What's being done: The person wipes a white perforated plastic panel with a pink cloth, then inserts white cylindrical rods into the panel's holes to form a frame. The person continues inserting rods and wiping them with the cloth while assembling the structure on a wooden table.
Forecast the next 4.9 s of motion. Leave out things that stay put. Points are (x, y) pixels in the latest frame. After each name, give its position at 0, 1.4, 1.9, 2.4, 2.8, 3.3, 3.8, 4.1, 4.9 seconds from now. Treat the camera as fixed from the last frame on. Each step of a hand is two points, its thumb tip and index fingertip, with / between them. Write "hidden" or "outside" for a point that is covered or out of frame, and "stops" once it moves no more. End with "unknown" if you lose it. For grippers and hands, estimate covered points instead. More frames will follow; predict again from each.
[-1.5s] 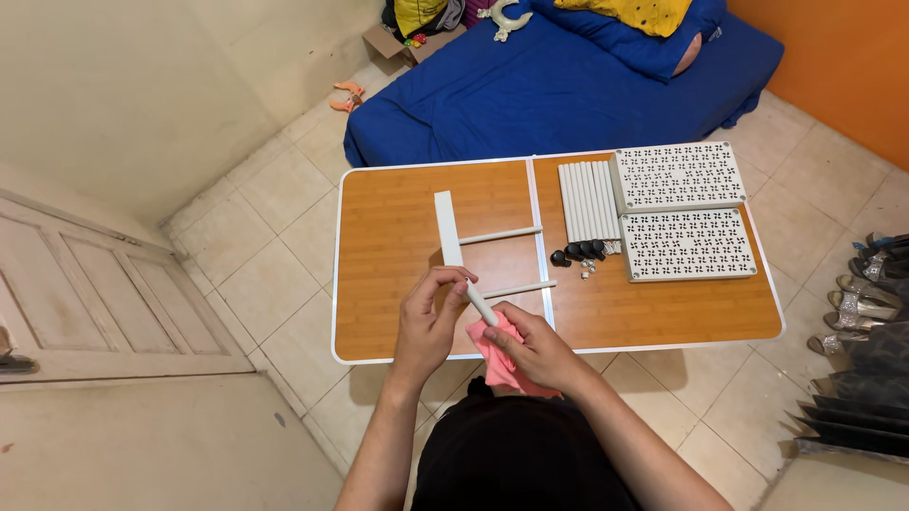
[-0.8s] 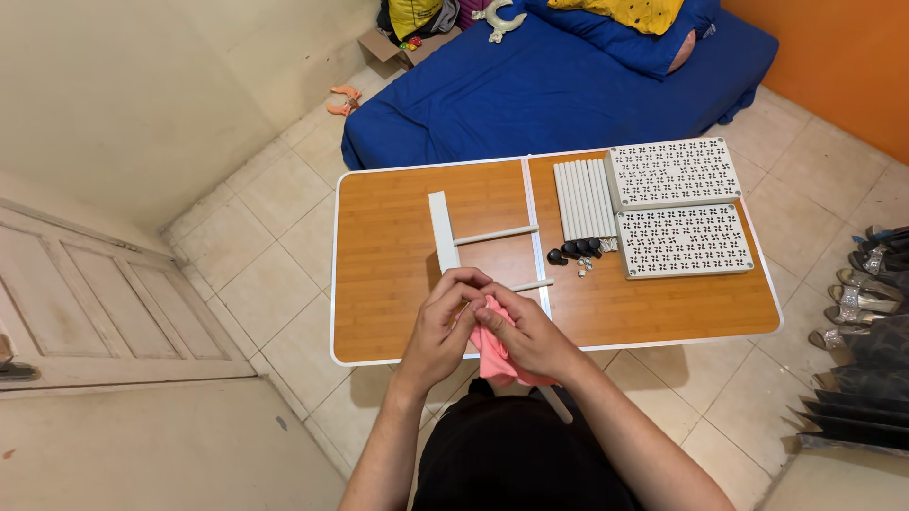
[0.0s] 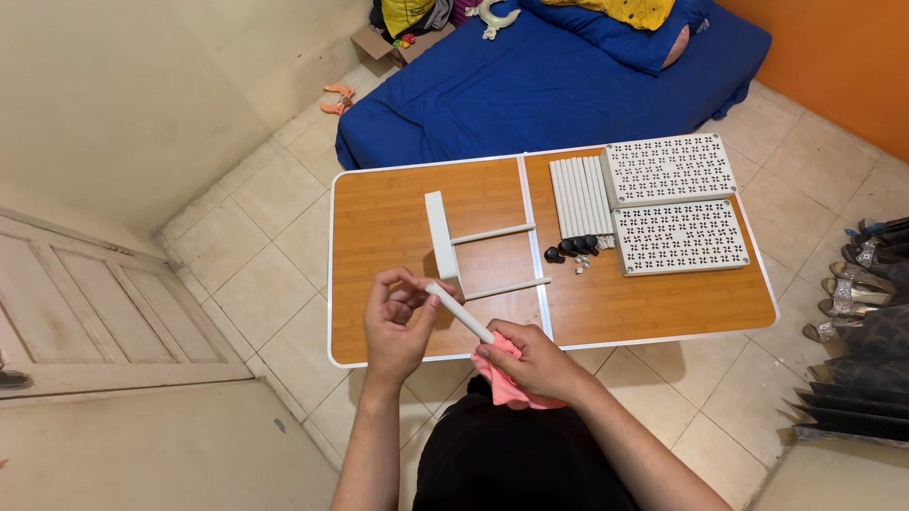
white cylindrical rod: (479, 331) (512, 366) (480, 345) (449, 331) (426, 347) (479, 375) (486, 362) (481, 351) (543, 306)
pink cloth: (508, 376) (496, 373) (501, 383) (507, 386) (533, 347) (479, 358) (491, 384) (503, 391) (574, 356)
left hand: (435, 297)/(418, 282) (465, 321)/(476, 316) (426, 293)/(425, 291) (374, 283)/(379, 281) (347, 284)/(358, 279) (467, 315)/(464, 303) (427, 304)/(431, 299) (431, 303)/(437, 296) (580, 342)/(589, 296)
right hand: (480, 349)/(483, 359) (470, 335)/(460, 332) (468, 354)/(469, 364) (474, 363)/(477, 370) (537, 300)/(516, 307) (476, 309)/(454, 315) (462, 352)/(463, 361) (473, 358)/(474, 369) (547, 322)/(550, 340)

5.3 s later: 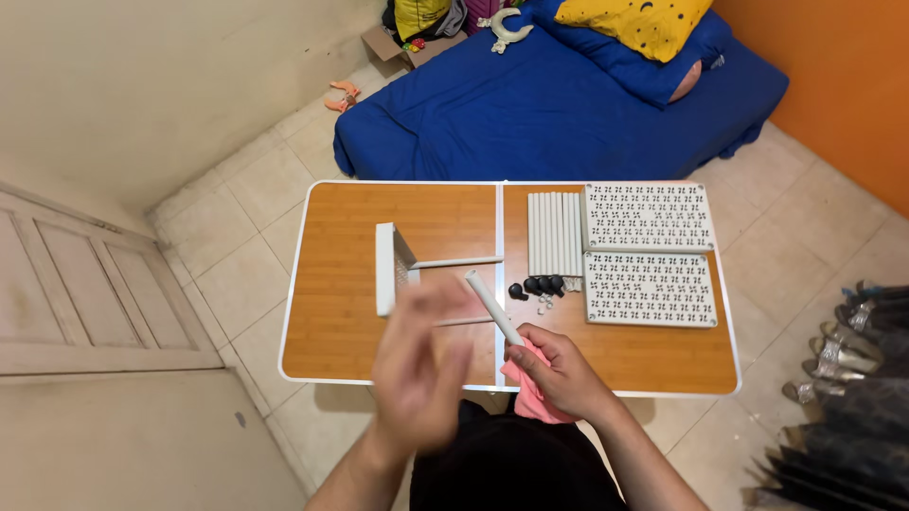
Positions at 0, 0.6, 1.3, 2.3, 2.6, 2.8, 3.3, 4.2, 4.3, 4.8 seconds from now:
white cylindrical rod: (511, 334) (500, 313) (429, 336) (428, 290) (433, 276) (444, 289) (438, 298) (457, 315) (453, 313) (457, 301)
pink cloth: (533, 386) (547, 379) (490, 300) (466, 337) (489, 354) (507, 374) (474, 367) stops
left hand: (466, 341)/(467, 304) (456, 268)/(444, 237) (413, 275)/(413, 271) (389, 229)/(393, 228) (377, 215)/(380, 211) (396, 228)/(397, 224) (411, 276)/(413, 265) (389, 315)/(391, 273) (388, 313)/(391, 273) (389, 310)/(385, 268)
right hand: (511, 351)/(509, 362) (523, 355)/(523, 363) (498, 274)/(479, 269) (430, 329)/(450, 338) (461, 337)/(470, 342) (476, 337)/(483, 332) (444, 311)/(444, 291) (411, 314)/(411, 300) stops

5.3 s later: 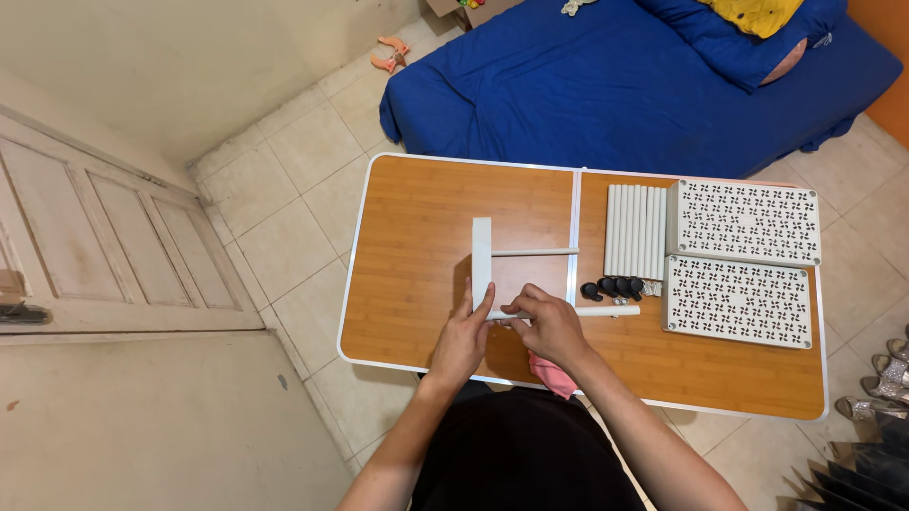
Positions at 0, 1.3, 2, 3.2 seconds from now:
left hand: (488, 322)/(494, 282) (491, 321)/(496, 283) (497, 291)/(481, 250) (527, 311)/(497, 256)

